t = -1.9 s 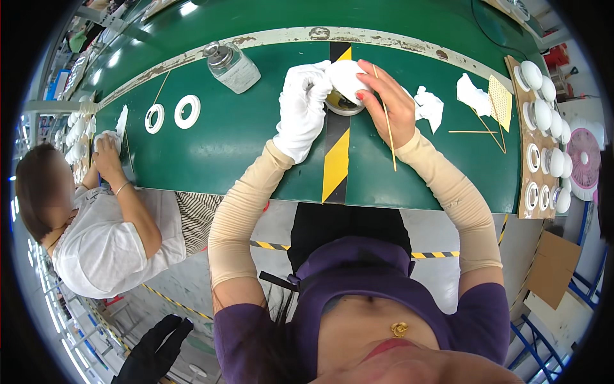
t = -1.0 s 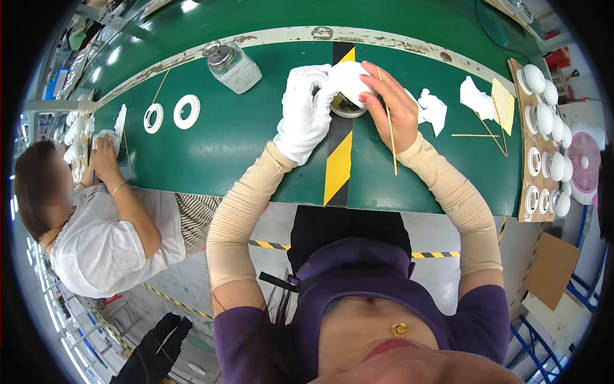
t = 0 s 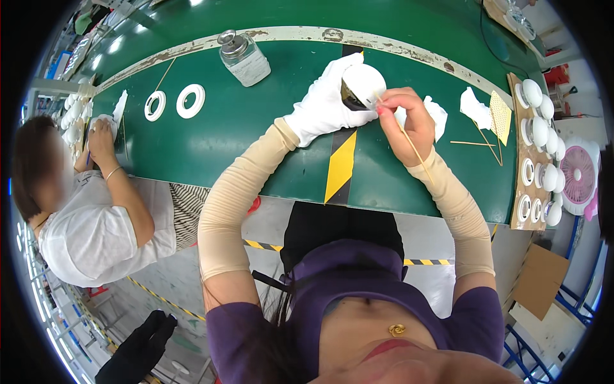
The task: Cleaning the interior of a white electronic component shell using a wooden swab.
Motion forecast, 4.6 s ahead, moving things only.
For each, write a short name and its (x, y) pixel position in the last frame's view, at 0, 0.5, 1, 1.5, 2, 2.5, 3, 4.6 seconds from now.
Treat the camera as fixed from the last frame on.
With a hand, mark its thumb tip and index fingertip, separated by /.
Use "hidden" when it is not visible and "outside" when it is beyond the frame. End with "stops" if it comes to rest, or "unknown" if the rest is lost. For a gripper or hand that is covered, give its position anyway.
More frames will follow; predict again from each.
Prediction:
thin wooden swab stick: (408, 140) (404, 130) (393, 131) (390, 136) (394, 140) (393, 140) (388, 136) (404, 237)
right hand: (380, 108)/(379, 99) (375, 108)/(378, 101) (372, 113)/(379, 108) (365, 106)/(377, 107) (369, 111)/(381, 113) (365, 109)/(378, 111) (360, 105)/(370, 104) (382, 194)/(397, 181)

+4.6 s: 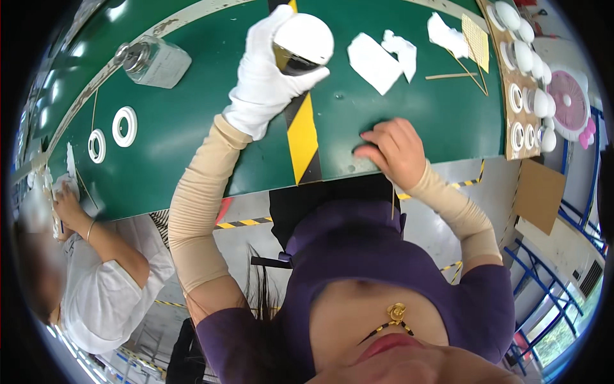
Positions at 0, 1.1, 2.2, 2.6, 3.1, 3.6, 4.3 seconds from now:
white dome shell with dark window: (302, 45) (290, 40) (302, 43) stops
thin wooden swab stick: (393, 197) hidden (348, 74) (348, 79) (355, 84) stops
left hand: (317, 69)/(282, 10) (313, 66)/(274, 6) (321, 70)/(287, 14) (321, 74)/(293, 16) stops
right hand: (359, 154)/(372, 137) (349, 159)/(348, 147) (336, 74)/(331, 64) (315, 64)/(314, 57) (338, 72)/(328, 58) (339, 73)/(328, 60) (317, 65)/(331, 62)

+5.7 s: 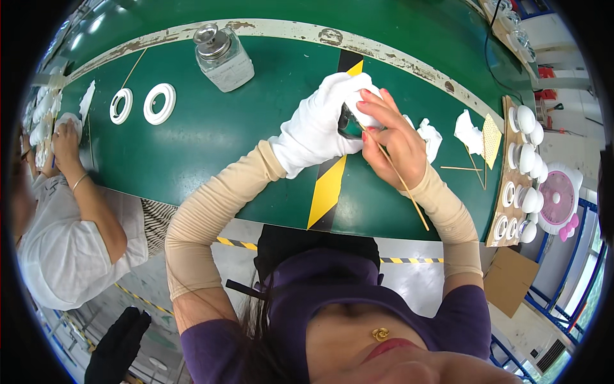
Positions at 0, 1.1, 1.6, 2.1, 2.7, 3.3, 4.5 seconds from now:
left hand: (362, 136)/(369, 80) (360, 136)/(363, 79) (359, 136)/(362, 81) (359, 138)/(361, 82) (366, 134)/(358, 71) (367, 137)/(358, 72) (368, 138)/(361, 77)

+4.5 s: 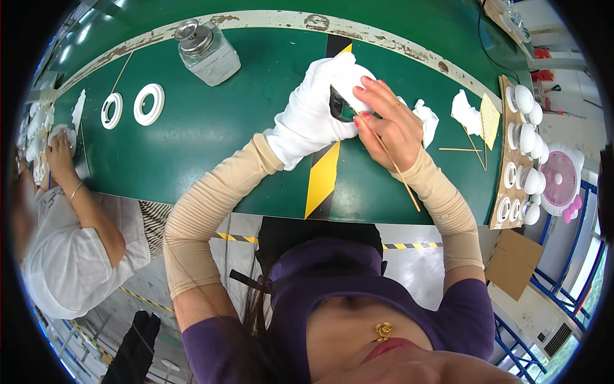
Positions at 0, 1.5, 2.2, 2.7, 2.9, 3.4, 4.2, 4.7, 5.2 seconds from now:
thin wooden swab stick: (386, 150) (409, 136) (406, 141) (405, 140) (405, 140) (358, 171) (430, 156) (402, 147) (400, 149)
left hand: (361, 120)/(349, 58) (352, 121)/(346, 86) (332, 99)/(328, 75) (337, 109)/(343, 69) (332, 94)/(342, 69) (334, 93)/(332, 85) (355, 142)/(322, 49) (358, 129)/(356, 59) (356, 129)/(357, 59)
right hand: (357, 115)/(374, 120) (369, 95)/(372, 89) (363, 100)/(366, 93) (361, 99)/(367, 92) (365, 98)/(367, 90) (332, 116)/(334, 116) (384, 119)/(370, 109) (372, 128)/(367, 121) (374, 125)/(368, 117)

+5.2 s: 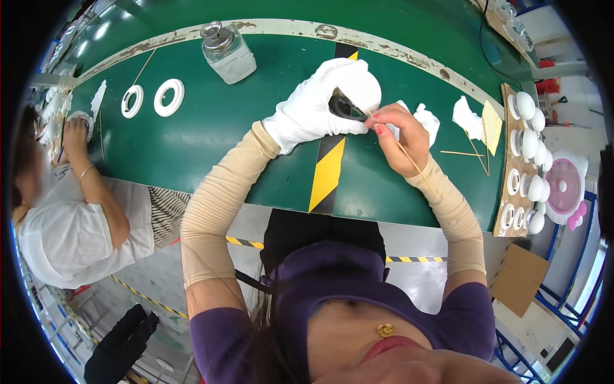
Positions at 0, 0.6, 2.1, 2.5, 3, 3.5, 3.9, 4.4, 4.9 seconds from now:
thin wooden swab stick: (401, 147) (374, 161) (395, 144) (391, 146) (389, 150) (390, 150) (389, 149) (389, 149) hidden
right hand: (376, 124)/(371, 117) (375, 113)/(379, 108) (363, 118)/(376, 118) stops

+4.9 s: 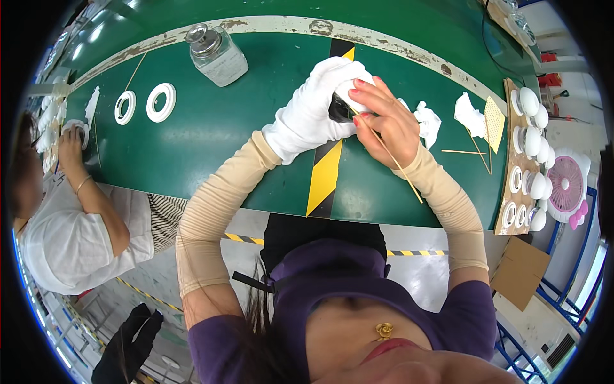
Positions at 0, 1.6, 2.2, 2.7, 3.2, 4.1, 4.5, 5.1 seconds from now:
thin wooden swab stick: hidden (409, 134) (405, 139) (404, 139) (396, 146) (385, 153) (379, 161) (430, 153)
left hand: (354, 122)/(362, 71) (357, 128)/(351, 68) (339, 105)/(343, 100) (339, 108)/(344, 97) (351, 134)/(335, 53) (355, 123)/(358, 66) stops

